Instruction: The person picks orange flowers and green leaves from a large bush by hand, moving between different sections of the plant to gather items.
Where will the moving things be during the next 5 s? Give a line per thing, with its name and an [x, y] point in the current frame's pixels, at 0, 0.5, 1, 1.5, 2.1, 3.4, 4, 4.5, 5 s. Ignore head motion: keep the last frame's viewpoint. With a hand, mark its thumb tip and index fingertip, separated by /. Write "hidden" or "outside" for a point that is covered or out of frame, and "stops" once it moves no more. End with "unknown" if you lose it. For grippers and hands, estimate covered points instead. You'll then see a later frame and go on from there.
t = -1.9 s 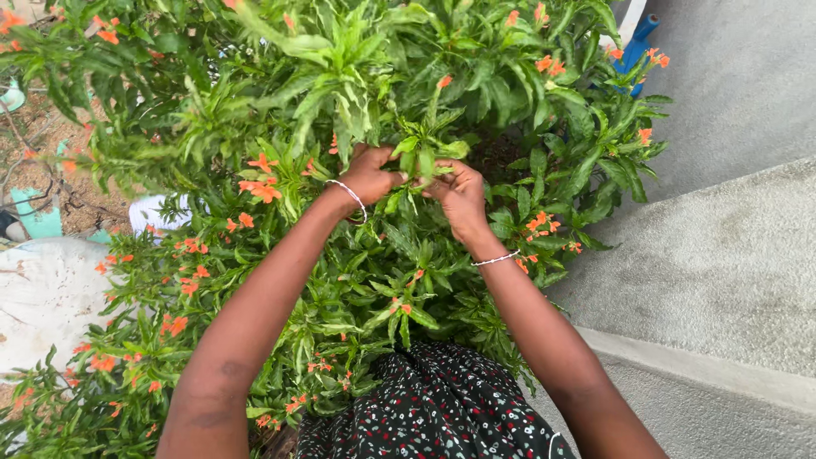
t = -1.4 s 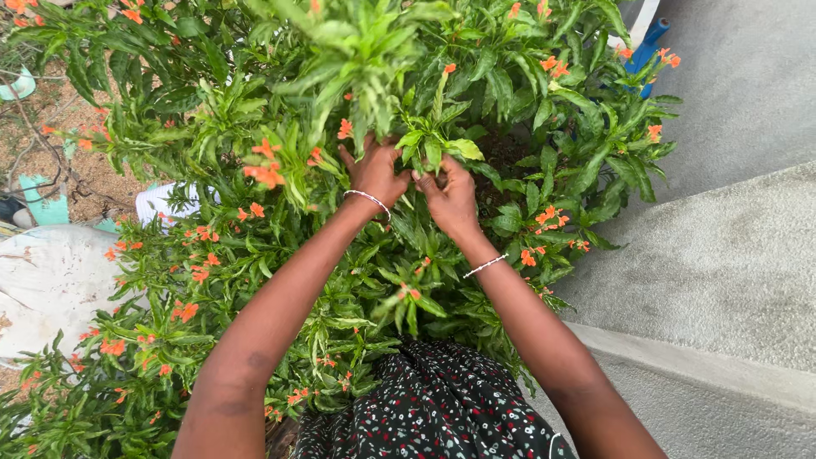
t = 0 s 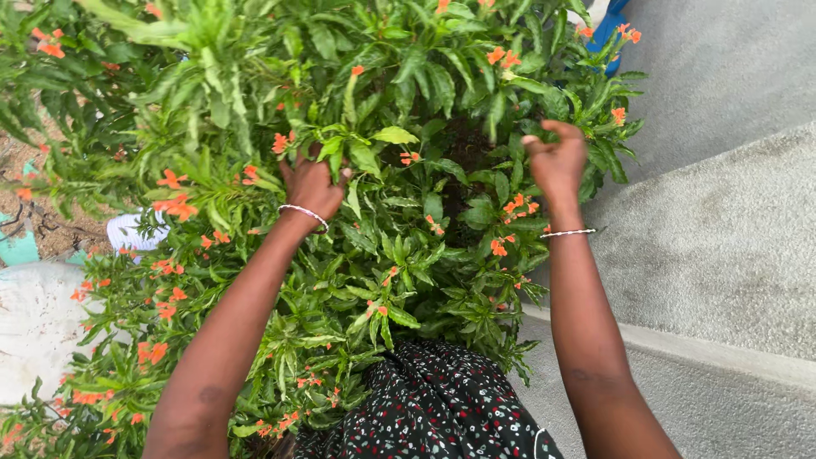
left hand: [347, 175]/[344, 166] [349, 172]/[342, 164] [335, 176]/[323, 163] [336, 180]/[326, 172] [358, 182]/[350, 174] [394, 161]/[397, 154] [416, 175]/[422, 164] [457, 268]/[478, 249] [416, 223]/[433, 216]
right hand: [529, 143]/[545, 127] [511, 141]/[508, 130] [524, 106]/[515, 103] [517, 128]/[529, 111] [521, 141]/[527, 139] [557, 167]/[554, 158] [531, 252]/[506, 259] [464, 191]/[453, 185] [540, 312]/[550, 299]

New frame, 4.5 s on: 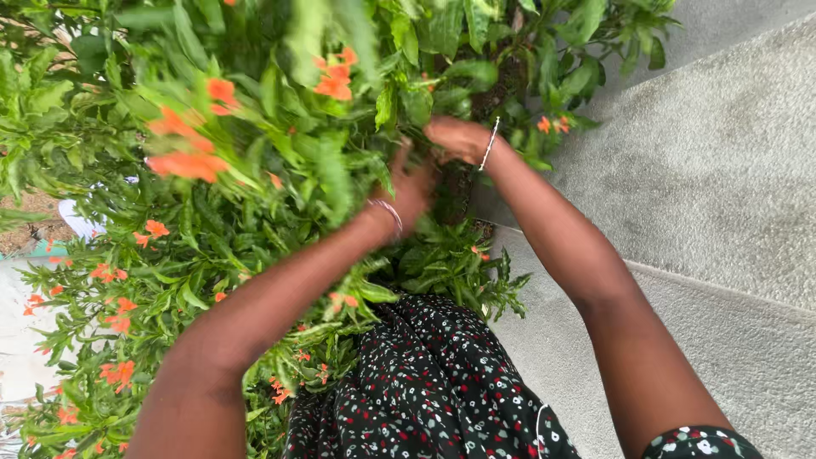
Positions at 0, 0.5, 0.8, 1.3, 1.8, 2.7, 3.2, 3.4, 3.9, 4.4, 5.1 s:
left hand: [419, 214]/[440, 191] [372, 170]/[392, 159] [366, 180]/[392, 170] [368, 203]/[391, 178] [380, 218]/[391, 189] [330, 251]/[327, 237] [320, 264]/[321, 239] [332, 275]/[334, 251] [383, 259]/[381, 238] [361, 243]/[348, 213] [349, 239]/[329, 214]
right hand: [420, 127]/[411, 122] [521, 251]/[532, 237] [513, 323]/[539, 307] [468, 283]/[471, 273] [442, 258]/[445, 248] [329, 199]/[334, 197] [485, 278]/[481, 272] [517, 302]/[534, 298] [453, 235]/[442, 243] [429, 224]/[416, 234] [414, 275]/[418, 272]

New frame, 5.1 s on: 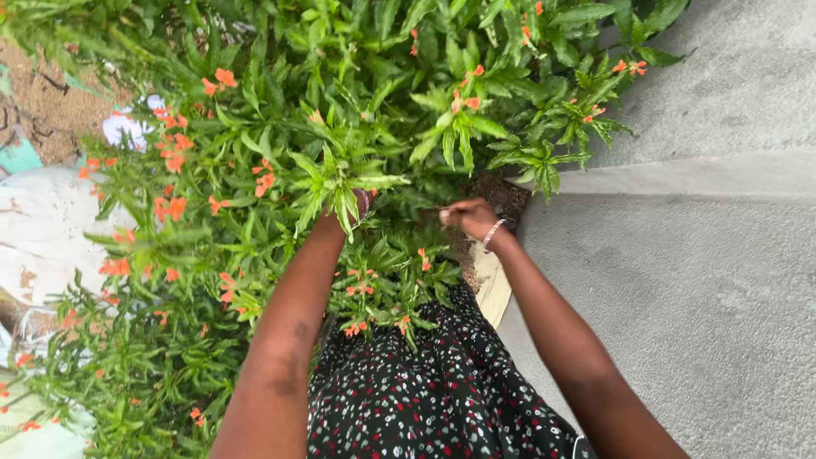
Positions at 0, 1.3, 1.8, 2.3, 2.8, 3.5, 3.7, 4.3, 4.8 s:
small uprooted weed with soil-covered roots: [433, 210] [421, 251] [309, 292] hidden hidden hidden hidden hidden hidden
left hand: [376, 187]/[354, 161] [327, 221]/[327, 207] [270, 258]/[280, 247] [273, 267]/[278, 262] [271, 267]/[284, 264] [280, 277]/[286, 251] [266, 271]/[269, 240] [246, 288]/[260, 254] [228, 191]/[249, 159]
right hand: [444, 222]/[447, 218] [474, 195]/[402, 199] [289, 289]/[243, 285] outside [341, 339]/[305, 295] [282, 223]/[283, 203] [288, 225]/[288, 212] [371, 153]/[373, 138] outside

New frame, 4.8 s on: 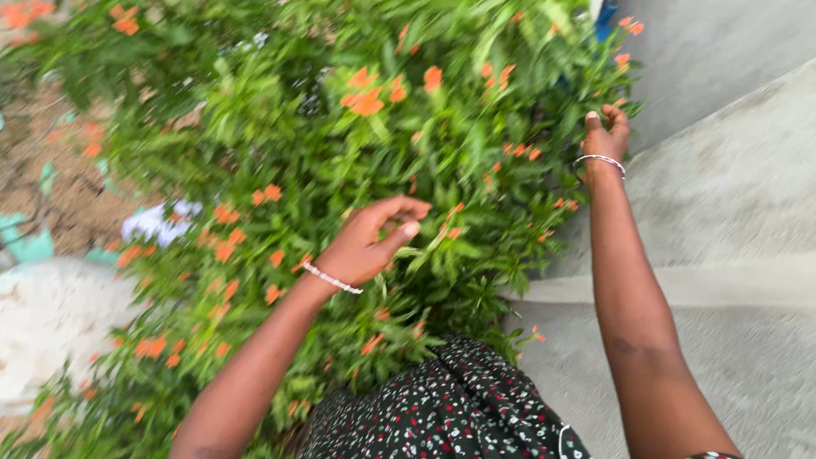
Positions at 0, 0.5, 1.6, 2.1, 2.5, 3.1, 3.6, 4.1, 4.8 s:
left hand: [414, 228]/[424, 210] [589, 152]/[594, 148] [474, 135]/[448, 114] [464, 135]/[449, 113] [450, 122]/[449, 108] [431, 132]/[435, 99] [430, 128]/[452, 86] [437, 56]/[442, 21] [426, 108]/[406, 80]
right hand: [587, 115]/[602, 106] [553, 115]/[568, 87] [469, 160]/[463, 133] [467, 150]/[468, 130] [466, 149]/[467, 130] [558, 39]/[555, 45] outside [397, 90]/[390, 57] [432, 103]/[419, 73]

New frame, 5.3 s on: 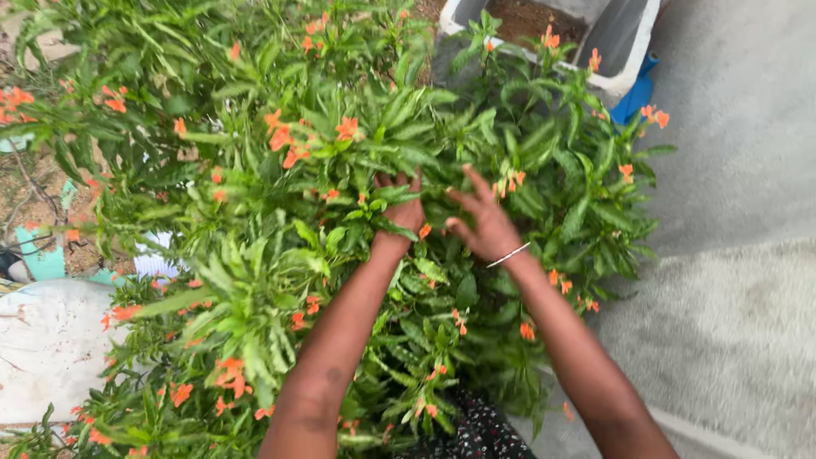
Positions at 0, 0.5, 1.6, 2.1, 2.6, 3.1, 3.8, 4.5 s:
left hand: [415, 199]/[414, 165] [404, 210]/[408, 181] [395, 234]/[398, 203] [398, 233]/[403, 199] [402, 240]/[405, 206] [406, 252]/[405, 221] [409, 255]/[400, 222] [410, 263]/[401, 236]
right hand: [449, 223]/[448, 190] [561, 203]/[569, 186] [465, 200]/[465, 164] [515, 127]/[511, 111] [522, 120]/[526, 110] [425, 164]/[409, 138] [412, 197]/[389, 207] [418, 2]/outside

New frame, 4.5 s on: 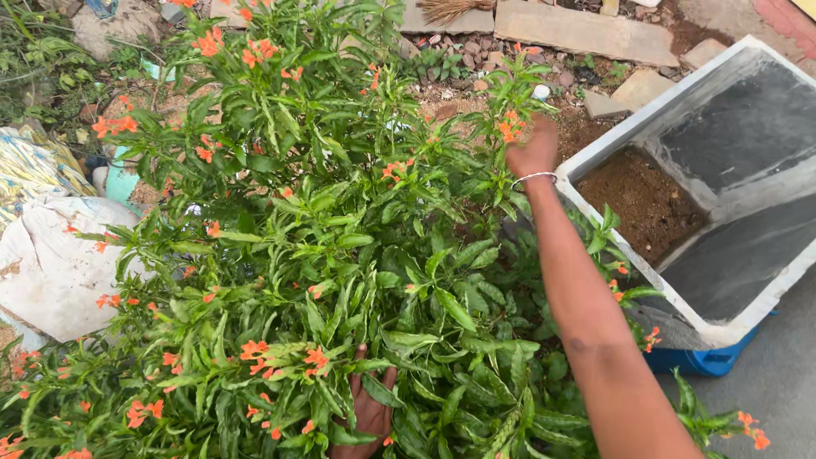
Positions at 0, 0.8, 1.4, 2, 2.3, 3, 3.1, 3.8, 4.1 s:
left hand: [386, 397]/[391, 364] [393, 400]/[400, 365] [424, 417]/[411, 388] [350, 344]/[332, 324] [365, 363]/[337, 337] [379, 370]/[352, 340] [378, 370]/[350, 339] [385, 372]/[359, 340] [382, 369]/[357, 337]
right hand: [520, 141]/[528, 121] [424, 154]/[422, 124] [364, 328]/[349, 290] [374, 366]/[369, 330] [385, 350]/[373, 322] [412, 127]/[425, 105] [411, 135]/[433, 109] [532, 254]/[545, 243] [533, 251]/[539, 245]

